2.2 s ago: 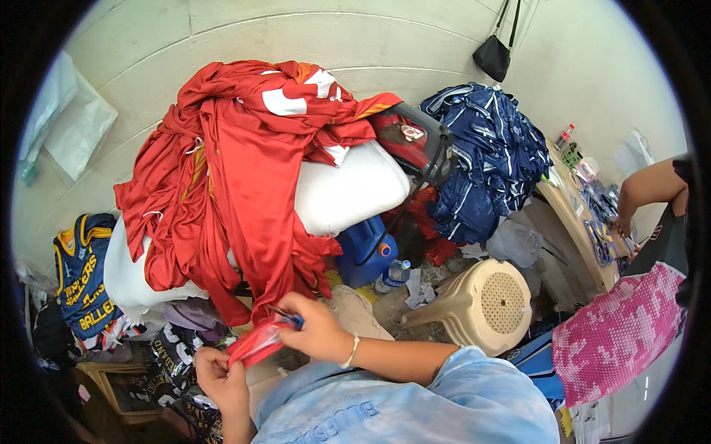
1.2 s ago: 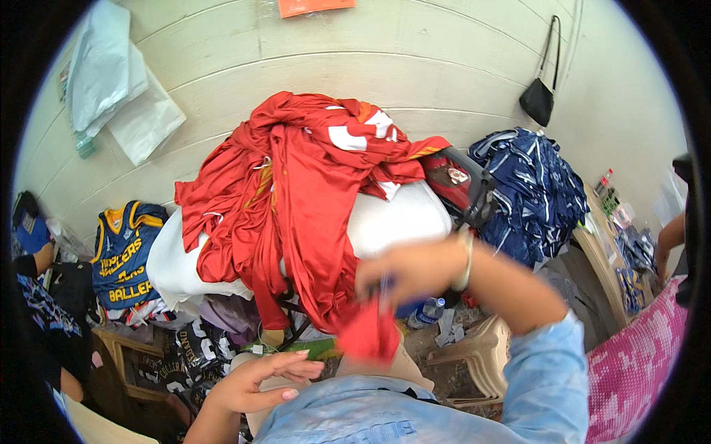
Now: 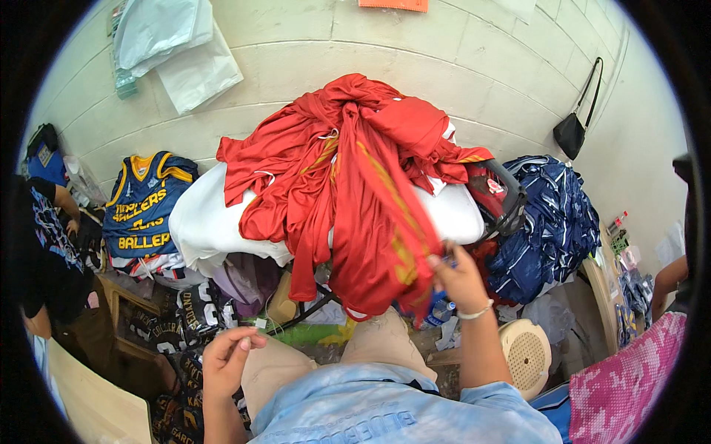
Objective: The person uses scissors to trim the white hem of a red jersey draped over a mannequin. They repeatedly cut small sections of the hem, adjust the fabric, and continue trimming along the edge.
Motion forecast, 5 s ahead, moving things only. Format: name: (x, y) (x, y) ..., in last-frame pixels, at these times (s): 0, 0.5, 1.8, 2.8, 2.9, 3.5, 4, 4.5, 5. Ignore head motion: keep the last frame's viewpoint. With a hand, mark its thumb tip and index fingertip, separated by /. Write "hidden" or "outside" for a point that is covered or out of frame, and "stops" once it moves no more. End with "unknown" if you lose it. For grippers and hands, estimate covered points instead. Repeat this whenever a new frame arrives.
red long-sleeved jersey with gold pattern: (378, 211) (379, 215) (381, 207) (371, 196) (372, 197) (366, 197) (364, 195) (354, 198) (316, 201)
blue and red thread scissors: (448, 263) (453, 297) (363, 325) (366, 280) (375, 282) (401, 275) (380, 289) (324, 203) (274, 226)
left hand: (250, 342)/(257, 332) (364, 350)/(364, 312) (334, 318)/(335, 306) (350, 309)/(349, 310) (329, 297)/(336, 304) (303, 281)/(330, 269) (354, 311)/(354, 292) (326, 215)/(324, 201) (286, 232)/(279, 217)
right hand: (431, 259)/(432, 248) (415, 308)/(415, 262) (363, 332)/(366, 312) (349, 295)/(343, 274) (355, 301)/(350, 282) (376, 274)/(385, 252) (375, 301)/(374, 279) (551, 230)/(556, 222) (549, 217)/(556, 213)

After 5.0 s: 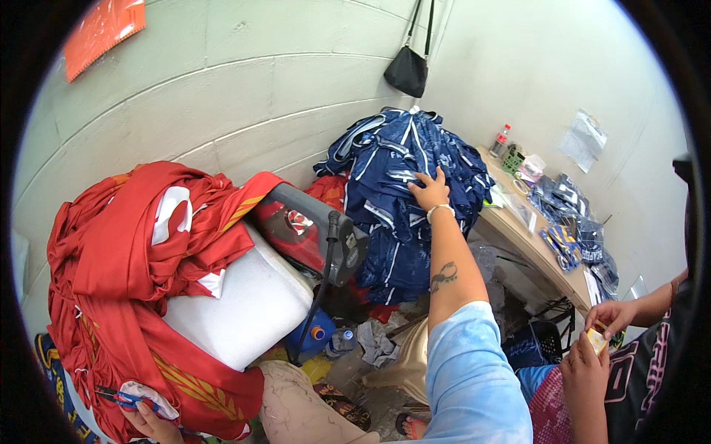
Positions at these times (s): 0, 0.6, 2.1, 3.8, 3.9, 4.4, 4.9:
red long-sleeved jersey with gold pattern: (139, 339) (142, 339) (158, 365) stops
blue and red thread scissors: (124, 400) (122, 397) (175, 276) stops
left hand: (135, 401)/(123, 384) (134, 398)/(122, 382) outside outside outside outside outside
right hand: (410, 188)/(418, 178) (490, 199)/(495, 203) (183, 288)/(186, 270) stops

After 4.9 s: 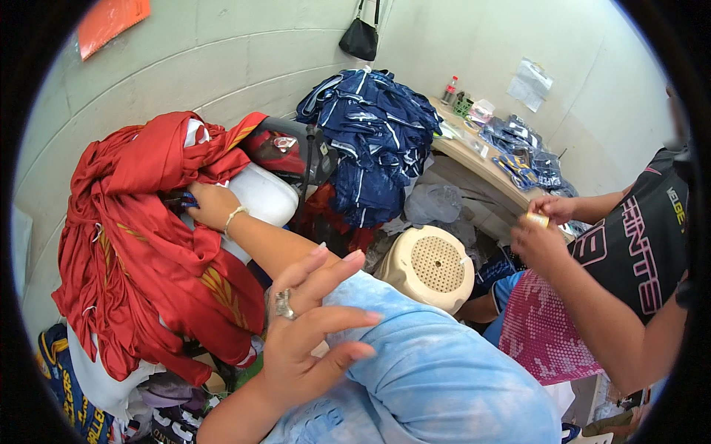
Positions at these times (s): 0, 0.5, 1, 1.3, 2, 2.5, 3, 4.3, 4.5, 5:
red long-sleeved jersey with gold pattern: (172, 255) (172, 255) (172, 255) (158, 254) (153, 287) (150, 292) (150, 283) stops
blue and red thread scissors: (185, 201) (186, 199) (189, 197) (241, 247) (264, 322) (231, 314) (241, 343) (256, 348) (254, 362) (257, 365)
right hand: (190, 210)/(194, 197) (191, 209)/(194, 194) (189, 206)/(197, 194) (221, 240)/(216, 241) (239, 320)/(234, 330) (219, 322)/(215, 321) (221, 334)/(215, 329) (240, 365)/(215, 345) (243, 360)/(220, 359) (238, 375)/(217, 357)

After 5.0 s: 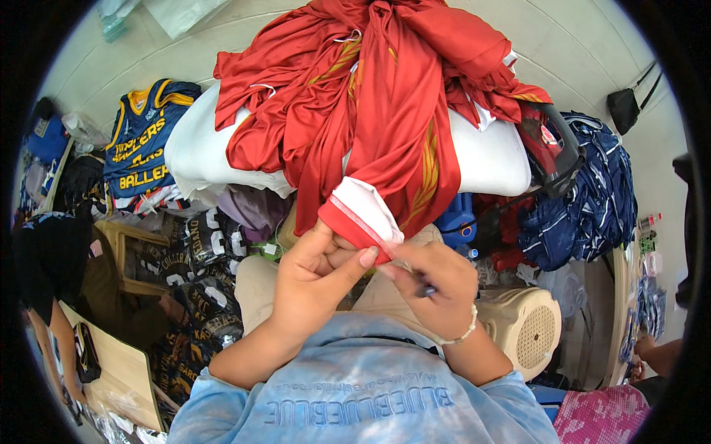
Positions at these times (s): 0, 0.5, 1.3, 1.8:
blue and red thread scissors: (424, 286) (423, 287) (414, 274) (415, 274)
right hand: (390, 274)/(399, 244) (392, 299)/(424, 270) (394, 290)/(414, 267) (387, 289)/(414, 266)

